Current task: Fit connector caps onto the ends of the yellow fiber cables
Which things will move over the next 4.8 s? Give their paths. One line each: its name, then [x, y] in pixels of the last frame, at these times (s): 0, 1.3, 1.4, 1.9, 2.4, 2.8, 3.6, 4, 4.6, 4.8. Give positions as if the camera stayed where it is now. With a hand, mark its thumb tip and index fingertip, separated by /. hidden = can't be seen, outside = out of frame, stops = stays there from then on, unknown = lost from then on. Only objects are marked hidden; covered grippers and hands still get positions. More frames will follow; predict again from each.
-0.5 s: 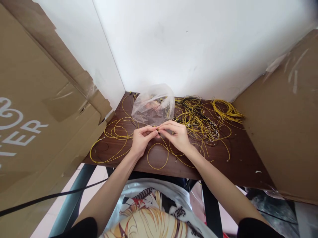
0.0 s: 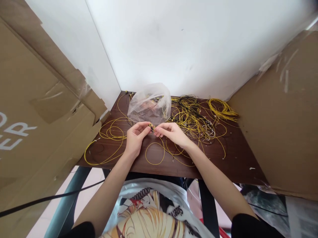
thin yellow fiber cable: [164, 147] [168, 150] [168, 150] [168, 149] [169, 150] [167, 149] [166, 148] [167, 148] [167, 148] [171, 152]
right hand: [156, 130]/[154, 132] [156, 130]/[156, 130] [157, 130]/[156, 130] [157, 129]/[157, 128] [160, 131]/[159, 128] [161, 131]/[163, 128] [160, 134]/[162, 135] [161, 133]/[163, 133] stops

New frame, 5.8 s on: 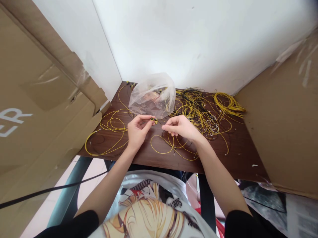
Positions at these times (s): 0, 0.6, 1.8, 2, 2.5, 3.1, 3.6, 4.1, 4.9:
thin yellow fiber cable: [173, 146] [174, 147] [172, 146] [172, 146] [172, 147] [173, 147] [172, 146] [170, 145] [158, 138]
left hand: [154, 121]/[153, 118] [157, 122]/[155, 120] [158, 123]/[155, 120] [158, 123]/[155, 121] [158, 124]/[155, 121] [158, 124]/[156, 121] [158, 123]/[156, 121] [156, 122]/[154, 119] [148, 119]/[146, 116]
right hand: [162, 128]/[166, 131] [161, 125]/[162, 125] [161, 123]/[161, 124] [160, 123]/[161, 125] [161, 124]/[160, 125] [160, 125]/[161, 126] [160, 124]/[160, 125] [161, 120]/[160, 122] [154, 125]/[151, 124]

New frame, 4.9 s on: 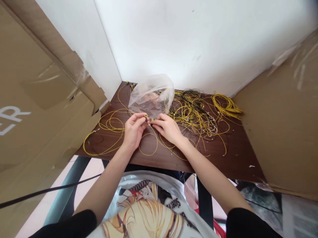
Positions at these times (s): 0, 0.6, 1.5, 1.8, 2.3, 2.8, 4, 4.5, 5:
left hand: [147, 119]/[145, 116] [151, 119]/[148, 116] [155, 123]/[152, 119] [155, 124]/[152, 120] [155, 125]/[153, 123] [156, 124]/[153, 119] [156, 125]/[156, 121] [154, 121]/[154, 118] [154, 122]/[154, 116]
right hand: [153, 125]/[150, 124] [155, 122]/[154, 122] [157, 121]/[158, 118] [157, 121]/[157, 119] [156, 123]/[156, 122] [157, 121]/[157, 117] [157, 123]/[156, 122] [159, 119]/[156, 116] [157, 120]/[156, 118]

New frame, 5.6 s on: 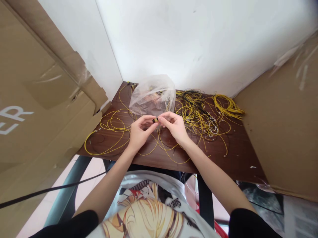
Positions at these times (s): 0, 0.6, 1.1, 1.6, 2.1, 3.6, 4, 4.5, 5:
left hand: [159, 125]/[156, 118] [158, 124]/[156, 119] [157, 123]/[156, 119] [158, 124]/[157, 120] [158, 125]/[158, 121] [157, 125]/[157, 121] [156, 123]/[156, 117] [151, 119]/[151, 115] [151, 120]/[150, 115]

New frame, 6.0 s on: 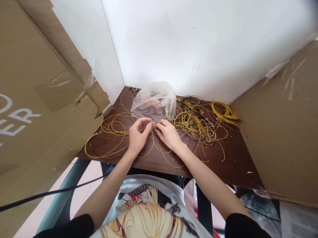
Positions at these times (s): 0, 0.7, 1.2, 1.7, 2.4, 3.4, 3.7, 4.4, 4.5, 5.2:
small black connector cap: hidden hidden [158, 123] [158, 124] [157, 125] [157, 127] [158, 127] [163, 121] [164, 120] [158, 124]
left hand: [152, 124]/[151, 121] [156, 127]/[153, 123] [156, 127]/[152, 123] [158, 128]/[153, 124] [157, 128]/[152, 124] [157, 129]/[155, 128] [157, 130]/[156, 128] [154, 128]/[155, 127] [154, 130]/[156, 128] [158, 128]/[155, 126]
right hand: [155, 129]/[153, 129] [158, 127]/[155, 128] [159, 125]/[159, 124] [158, 127]/[160, 123] [158, 127]/[159, 126] [157, 129]/[161, 128] [158, 129]/[161, 126] [164, 122]/[164, 120] [165, 121]/[165, 119] [159, 125]/[159, 124]

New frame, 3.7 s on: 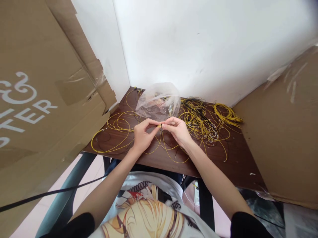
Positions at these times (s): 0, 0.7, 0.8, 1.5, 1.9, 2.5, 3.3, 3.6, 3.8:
small black connector cap: [162, 124] [167, 119] [168, 118] [162, 122] [160, 124] stops
right hand: [162, 126]/[165, 123] [168, 120]/[167, 118] [169, 119]/[169, 117] [163, 122]/[163, 122] [162, 125]/[160, 124] stops

